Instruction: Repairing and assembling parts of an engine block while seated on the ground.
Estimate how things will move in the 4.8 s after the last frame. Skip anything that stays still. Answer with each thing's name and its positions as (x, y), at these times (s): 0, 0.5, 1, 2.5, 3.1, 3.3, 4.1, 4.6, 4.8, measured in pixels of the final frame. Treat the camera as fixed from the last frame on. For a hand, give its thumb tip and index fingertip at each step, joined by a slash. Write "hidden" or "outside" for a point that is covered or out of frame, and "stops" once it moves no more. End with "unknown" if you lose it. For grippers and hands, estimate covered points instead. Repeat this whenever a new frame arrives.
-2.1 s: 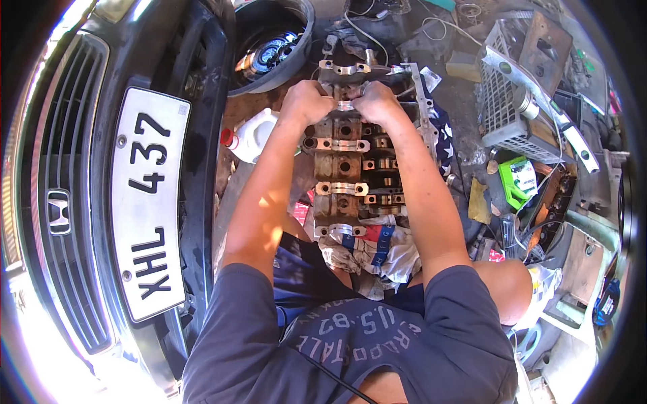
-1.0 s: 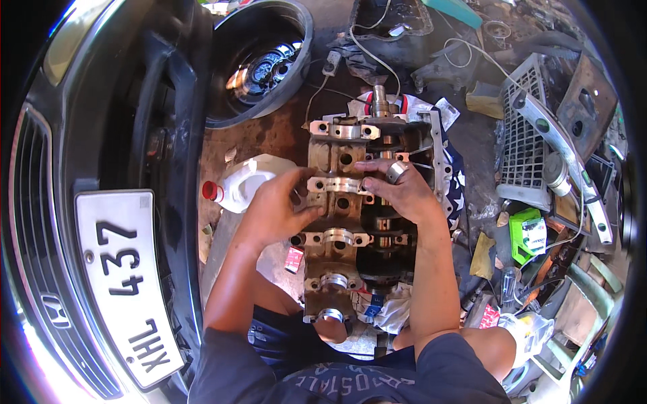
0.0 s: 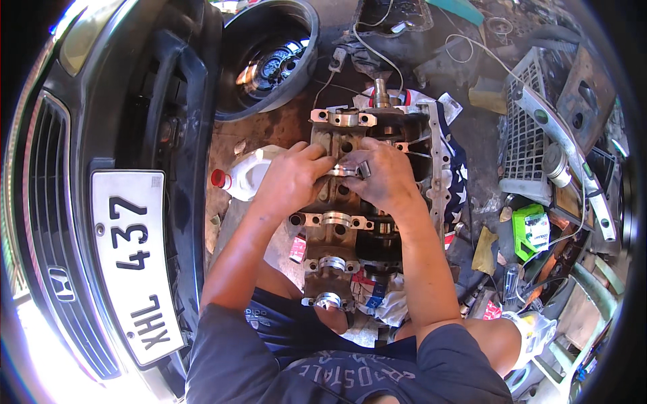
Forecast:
curved silver bearing shell: (363, 170) (356, 166) hidden (346, 114) stops
left hand: (321, 180)/(329, 165) (321, 177)/(333, 165) (336, 160)/(337, 138) (332, 122)/(333, 104) (321, 111)/(321, 103) (323, 107)/(318, 103) (328, 107)/(321, 116) (333, 112)/(324, 116) (325, 101)/(322, 109)
right hand: (350, 180)/(349, 164) (352, 171)/(352, 166) (353, 161)/(363, 131) (355, 125)/(360, 106) (356, 122)/(358, 107) (357, 123)/(357, 105) (356, 106)/(366, 111) (358, 110)/(371, 115) (359, 109)/(371, 114)

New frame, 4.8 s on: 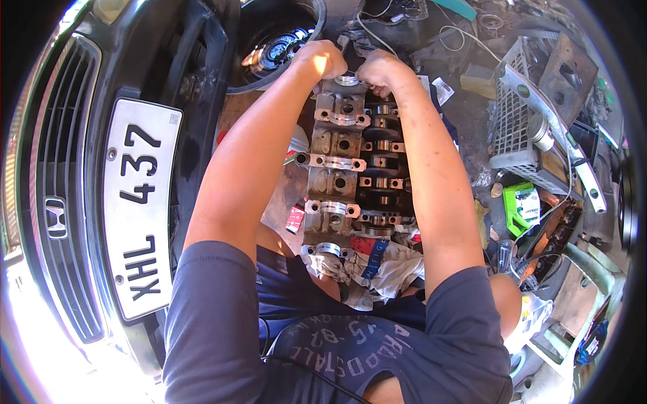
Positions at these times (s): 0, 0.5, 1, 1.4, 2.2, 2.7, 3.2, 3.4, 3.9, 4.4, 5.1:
left hand: (332, 69)/(328, 77) (336, 86)/(326, 74) (340, 82)/(327, 72) (342, 80)/(331, 81) (338, 76)/(331, 68) (333, 79)/(328, 76) (336, 86)/(324, 75) stops
right hand: (360, 79)/(371, 86) (357, 86)/(374, 87) (354, 85)/(372, 82) (351, 81)/(367, 83) (352, 81)/(363, 79) (355, 79)/(366, 77) (352, 85)/(364, 83) (352, 85)/(363, 82) (353, 91)/(360, 81) (351, 89)/(356, 80) (350, 91)/(354, 80)

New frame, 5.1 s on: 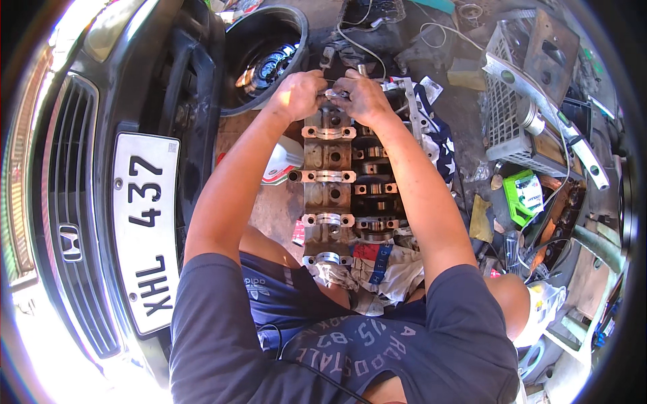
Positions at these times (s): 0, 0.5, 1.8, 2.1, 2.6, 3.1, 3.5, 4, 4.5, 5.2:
left hand: (321, 100)/(323, 90) (318, 112)/(311, 95) (293, 135)/(282, 128) (266, 177)/(266, 162) (249, 190)/(254, 172) (283, 229)/(282, 208) (273, 217)/(272, 196) (231, 174)/(237, 166) (260, 188)/(254, 186) (245, 147)/(235, 146)
right hand: (335, 102)/(337, 91) (343, 106)/(347, 88) (328, 111)/(328, 89) (405, 131)/(404, 108) (515, 266)/(523, 253) (486, 233)/(492, 219) (478, 217)/(477, 199) (509, 240)/(510, 217) (501, 242)/(498, 209) (476, 278)/(470, 247)

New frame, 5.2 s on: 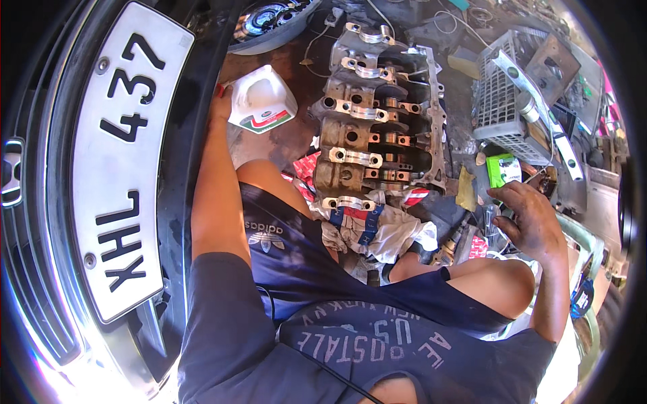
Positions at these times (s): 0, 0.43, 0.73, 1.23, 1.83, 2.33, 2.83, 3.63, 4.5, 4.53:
red oil jug cap: (220, 92) (227, 87) (254, 89) (365, 234) (332, 212) (316, 204) (327, 207) (339, 176) (341, 140) (341, 135)
left hand: (234, 86)/(219, 87) (237, 84)/(226, 84) (262, 94)/(246, 81) (344, 233)/(354, 208) (329, 210)/(331, 184) (319, 196)/(315, 174) (328, 200)/(326, 175) (338, 177)/(340, 148) (335, 141)/(337, 116) (335, 137)/(337, 111)
right hand: (501, 223)/(497, 195) (486, 245)/(484, 216) (430, 265)/(431, 233) (354, 263)/(357, 224) (336, 258)/(354, 205) (353, 243)/(360, 197) (343, 240)/(347, 198) (359, 206)/(368, 161) (355, 186)/(359, 160) (357, 181)/(360, 155)

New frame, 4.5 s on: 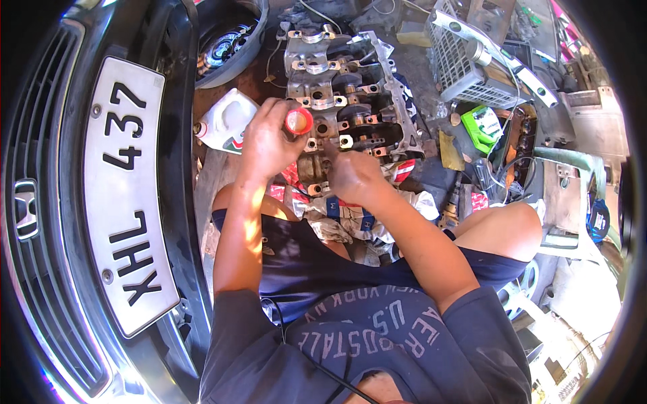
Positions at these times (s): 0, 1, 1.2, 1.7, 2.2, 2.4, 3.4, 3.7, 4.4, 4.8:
red oil jug cap: (298, 121) (315, 94) (304, 94) (305, 58) (291, 31) (286, 30) (362, 143) (363, 143) (357, 134) (354, 108)
left hand: (303, 131)/(297, 108) (313, 106)/(312, 82) (309, 104)/(303, 81) (310, 67)/(301, 48) (299, 40)/(286, 24) (292, 39)/(279, 24) (354, 153)/(366, 130) (354, 154)/(367, 132) (356, 147)/(363, 122) (350, 118)/(355, 96)
right hand: (336, 167)/(333, 143) (341, 127)/(333, 107) (331, 131)/(319, 111) (324, 94)/(322, 86) (320, 59)/(314, 46) (327, 55)/(324, 56) (392, 172)/(386, 161) (388, 167)/(381, 159) (380, 173)/(368, 161) (389, 144)/(383, 128)

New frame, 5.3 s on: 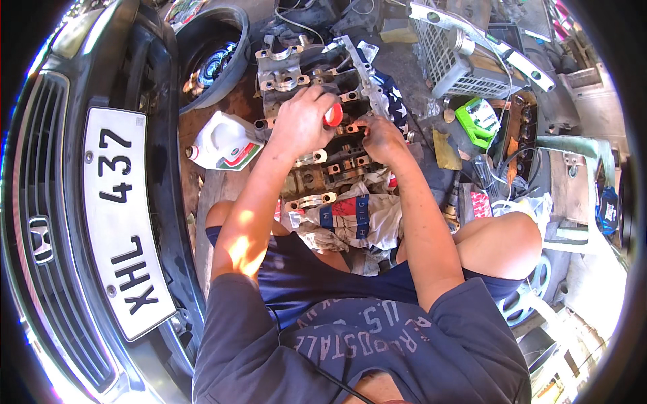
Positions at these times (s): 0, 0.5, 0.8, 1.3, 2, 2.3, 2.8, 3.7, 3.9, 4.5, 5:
red oil jug cap: (333, 114) (333, 122) (324, 94) (321, 98) (313, 80) (309, 55) (303, 48) (303, 37) (300, 31) hidden hidden
left hand: (328, 126)/(334, 102) (324, 136)/(335, 110) (318, 105)/(328, 81) (311, 108)/(321, 88) (304, 87)/(314, 69) (301, 62)/(309, 44) (294, 55)/(304, 36) (298, 42)/(303, 28) (292, 39)/(298, 20) (289, 28)/(296, 17) (291, 33)/(300, 19)
right hand: (369, 139)/(358, 124) (374, 138)/(363, 121) (372, 136)/(362, 121) (372, 134)/(363, 119) (373, 133)/(365, 117) (375, 132)/(366, 116) stops

